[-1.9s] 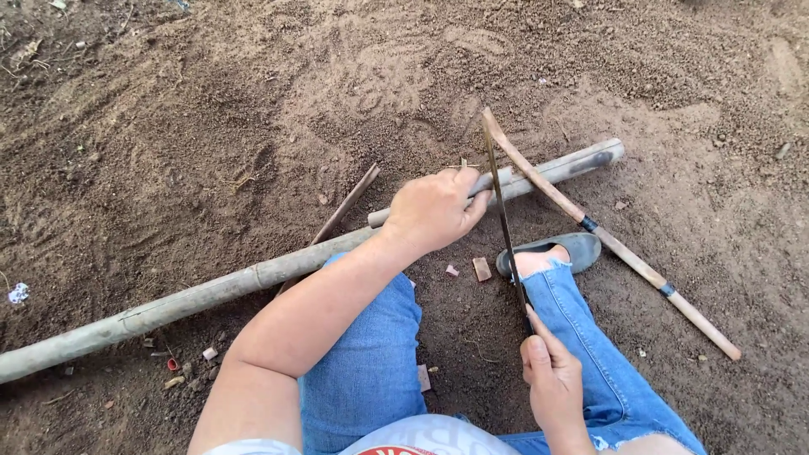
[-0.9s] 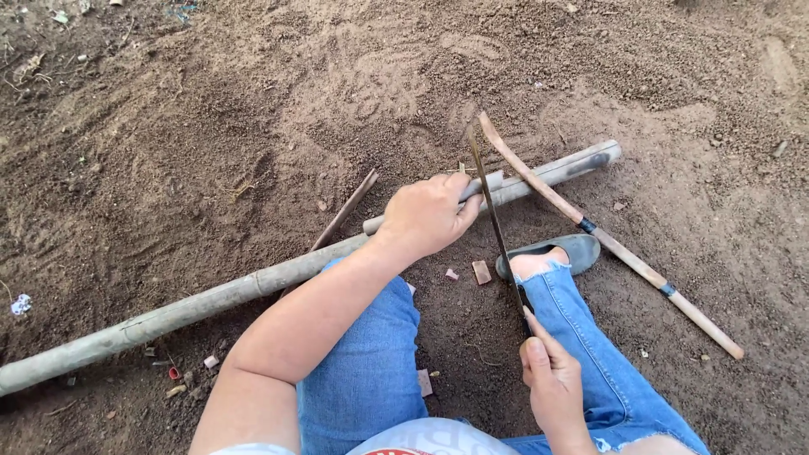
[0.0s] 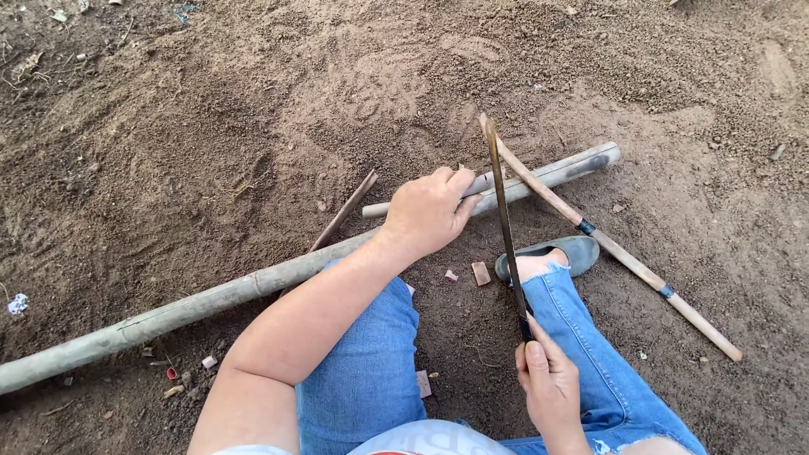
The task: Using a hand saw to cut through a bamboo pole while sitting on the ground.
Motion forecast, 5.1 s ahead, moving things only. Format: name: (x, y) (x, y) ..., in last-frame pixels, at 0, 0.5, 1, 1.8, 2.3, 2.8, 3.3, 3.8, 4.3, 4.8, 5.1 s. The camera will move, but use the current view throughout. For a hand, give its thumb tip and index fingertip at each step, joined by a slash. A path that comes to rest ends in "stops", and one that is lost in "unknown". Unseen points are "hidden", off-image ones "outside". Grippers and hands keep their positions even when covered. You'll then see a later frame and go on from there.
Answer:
left hand: (474, 193)/(466, 177) (474, 195)/(470, 176) (471, 196)/(464, 183) (469, 201)/(459, 183) (473, 208)/(462, 192) (474, 206)/(459, 195) (473, 206)/(458, 195) (472, 205)/(462, 190) stops
right hand: (529, 346)/(524, 317) (526, 342)/(519, 314) (518, 343)/(522, 305) (513, 347)/(525, 304) (511, 343)/(520, 302) (515, 342)/(523, 302) (513, 343)/(523, 301) (520, 344)/(531, 301) (518, 347)/(530, 305) stops

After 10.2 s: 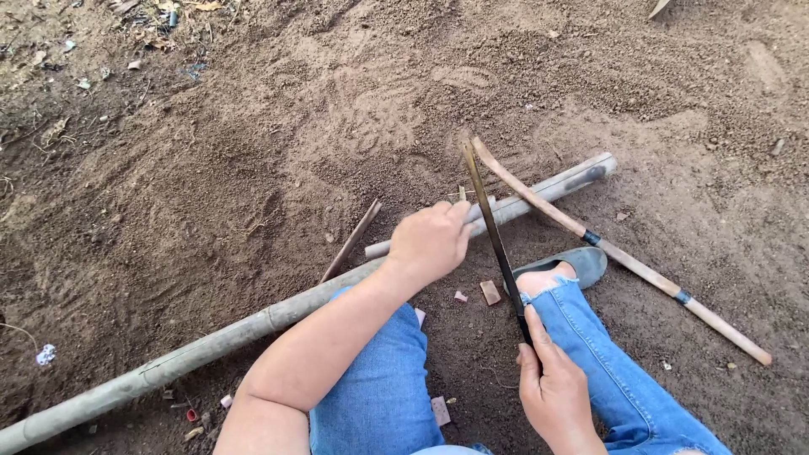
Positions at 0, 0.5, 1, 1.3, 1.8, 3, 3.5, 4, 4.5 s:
short thin bamboo stick: (430, 229) (438, 237) (444, 241) (444, 243) (441, 241) (449, 249) (439, 239) stops
left hand: (469, 224)/(461, 218) (478, 231)/(467, 220) (483, 240)/(474, 227) (484, 241)/(475, 229) (483, 241)/(474, 230) (486, 246)/(477, 233) (477, 235)/(470, 223) stops

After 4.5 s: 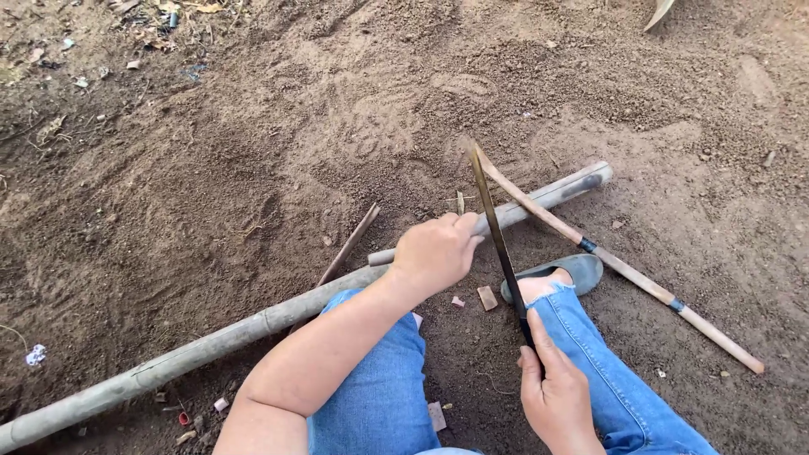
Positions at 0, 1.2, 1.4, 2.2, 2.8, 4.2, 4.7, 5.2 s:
short thin bamboo stick: (436, 240) (434, 238) (430, 224) (448, 242) (448, 247) (443, 246) (449, 247) (452, 254)
left hand: (474, 236)/(467, 228) (474, 240)/(469, 226) (468, 226)/(461, 218) (484, 246)/(472, 237) (486, 249)/(476, 240) (482, 251)/(474, 242) (486, 250)/(476, 241) (489, 255)/(475, 248)

